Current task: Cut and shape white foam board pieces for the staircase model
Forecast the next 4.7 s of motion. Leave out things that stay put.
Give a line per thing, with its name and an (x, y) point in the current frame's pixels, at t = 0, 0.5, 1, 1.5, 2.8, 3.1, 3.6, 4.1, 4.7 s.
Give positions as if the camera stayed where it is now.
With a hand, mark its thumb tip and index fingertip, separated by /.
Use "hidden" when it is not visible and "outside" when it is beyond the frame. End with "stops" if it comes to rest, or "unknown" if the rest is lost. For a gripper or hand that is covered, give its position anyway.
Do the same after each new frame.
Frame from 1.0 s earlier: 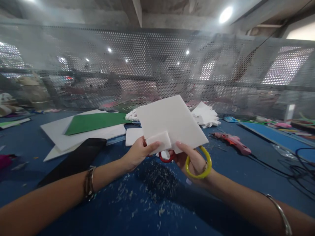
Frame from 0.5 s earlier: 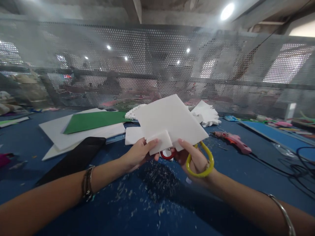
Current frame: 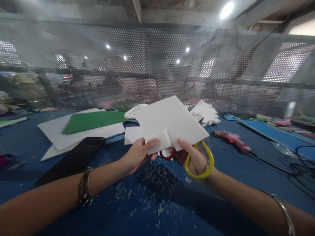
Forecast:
large white foam sheet: (170, 123) (150, 93) (157, 98) (159, 104) (164, 109) (165, 112) (161, 109) (164, 115) (163, 113)
small white foam rectangle: (158, 141) (143, 115) (149, 122) (152, 128) (160, 139) (161, 142) (162, 142) (163, 146) (163, 147)
scissors with yellow and red handles: (182, 155) (175, 141) (174, 143) (174, 144) (181, 148) (180, 148) (181, 147) (181, 150) (182, 150)
left hand: (162, 139)/(161, 145) (145, 112)/(138, 120) (152, 119)/(145, 128) (156, 127)/(153, 135) (162, 138)/(160, 151) (165, 142)/(164, 151) (164, 141)/(162, 153) (166, 146)/(165, 153) (165, 145)/(165, 154)
right hand: (177, 138)/(172, 137) (168, 152)/(172, 149) (167, 172)/(164, 147) (170, 153)/(170, 156) (173, 147)/(181, 163) (170, 151)/(171, 163) (171, 149)/(179, 164) (169, 154)/(162, 156) (170, 152)/(163, 153)

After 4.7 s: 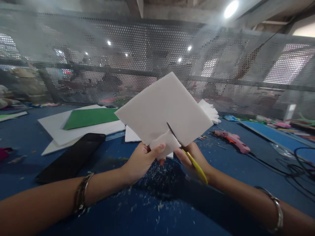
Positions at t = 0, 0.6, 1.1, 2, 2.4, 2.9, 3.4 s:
large white foam sheet: (165, 111) (165, 110) (163, 109) (174, 123) (175, 133) (177, 143) (175, 152)
small white foam rectangle: (165, 144) (165, 144) (163, 141) (154, 139) (156, 151) (153, 157) (152, 163)
scissors with yellow and red handles: (183, 148) (183, 147) (181, 145) (204, 133) (216, 126) (216, 140) (204, 153)
left hand: (167, 143)/(166, 151) (166, 143)/(167, 149) (167, 139)/(167, 140) (158, 138)/(153, 141) (160, 151)/(155, 152) (157, 154)/(149, 161) (156, 158)/(152, 166)
right hand: (171, 150)/(164, 151) (171, 149)/(167, 152) (171, 149)/(172, 154) unknown

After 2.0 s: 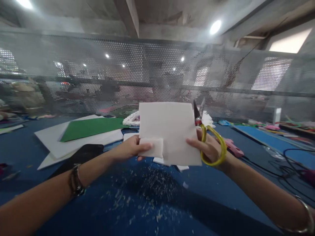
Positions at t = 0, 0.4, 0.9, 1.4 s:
large white foam sheet: (169, 131) (170, 140) (173, 150) (172, 159)
small white foam rectangle: (151, 147) (153, 159) (150, 165) (150, 171)
scissors with yellow and red handles: (196, 139) (206, 133) (207, 146) (198, 159)
left hand: (155, 146)/(150, 149) (157, 158)/(153, 160) (154, 162)/(147, 169) (154, 166)/(151, 175)

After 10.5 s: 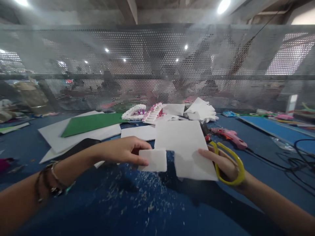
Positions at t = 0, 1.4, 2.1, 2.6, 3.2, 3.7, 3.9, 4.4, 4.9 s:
large white foam sheet: hidden hidden (181, 155) (181, 155) (181, 154) (176, 149) (165, 129) (159, 113) (172, 121)
small white foam rectangle: (153, 160) (153, 157) (157, 157) (157, 156) (157, 156) (155, 152) (147, 139) (141, 129) (149, 138)
scissors with yellow and red handles: hidden hidden (206, 146) (205, 146) (206, 146) (207, 142) (217, 135) (182, 165) (183, 166)
left hand: (150, 166)/(149, 164) (147, 155)/(139, 164) (154, 152)/(147, 153) (154, 151)/(151, 152) (154, 151)/(155, 147) (151, 147)/(152, 146) (141, 136)/(143, 133) (133, 130)/(137, 130) (140, 136)/(144, 132)

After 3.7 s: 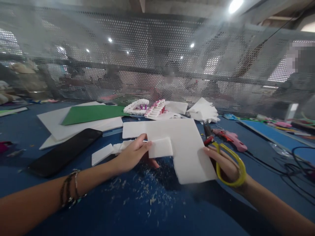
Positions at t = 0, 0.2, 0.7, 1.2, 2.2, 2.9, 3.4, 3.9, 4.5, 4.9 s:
large white foam sheet: (181, 146) (171, 125) (167, 109) (181, 118) (184, 121) (187, 124) (189, 125) (185, 126) (184, 123) (186, 123)
small white foam rectangle: (160, 147) (152, 133) (148, 123) (156, 133) (160, 137) (163, 141) (164, 142) (162, 141) (158, 139) (161, 140)
scissors with yellow and red handles: (212, 142) (225, 135) (186, 162) (187, 163) (187, 161) (189, 163) (191, 163) (188, 162) (181, 161) (185, 162)
left hand: (157, 142)/(157, 141) (147, 130)/(148, 128) (139, 124)/(143, 124) (147, 130)/(151, 127) (152, 133)/(153, 124) (154, 138)/(155, 130) (156, 140)/(156, 131) (155, 139)/(156, 132) (150, 135)/(153, 126) (151, 135)/(154, 125)
right hand: (200, 148)/(201, 156) (208, 140)/(211, 154) (181, 174)/(185, 178) (182, 180)/(180, 171) (183, 174)/(176, 169) (182, 164)/(178, 167) (182, 166)/(182, 170) (181, 164)/(182, 166) (176, 180)/(170, 167) (187, 184)/(176, 176)

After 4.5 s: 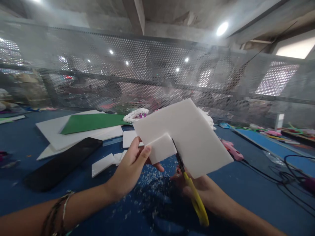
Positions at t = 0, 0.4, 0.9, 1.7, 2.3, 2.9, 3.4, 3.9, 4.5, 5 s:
large white foam sheet: (185, 134) (186, 134) (191, 134) (184, 133) (185, 131) (181, 131) (146, 107) (168, 134) (166, 134) (175, 160)
small white foam rectangle: (161, 148) (164, 149) (167, 149) (161, 147) (162, 147) (158, 143) (132, 120) hidden hidden hidden
scissors with yellow and red handles: (183, 170) (187, 171) (189, 172) (186, 168) (185, 168) (181, 164) (180, 173) (207, 155) (210, 150) (208, 153)
left hand: (155, 144)/(155, 136) (155, 145)/(157, 135) (158, 146)/(159, 137) (154, 145)/(156, 139) (155, 146)/(156, 138) (152, 140)/(154, 136) (130, 121)/(127, 122) (138, 140)/(143, 135) (140, 139)/(142, 139) (147, 152)/(150, 148)
right hand: (179, 190)/(172, 177) (190, 192)/(179, 186) (184, 178)/(178, 179) (180, 171)/(185, 186) (178, 174)/(178, 177) (179, 170)/(183, 187) (182, 188)/(182, 198) (222, 157)/(200, 171) (205, 149)/(201, 164) (190, 159)/(184, 153)

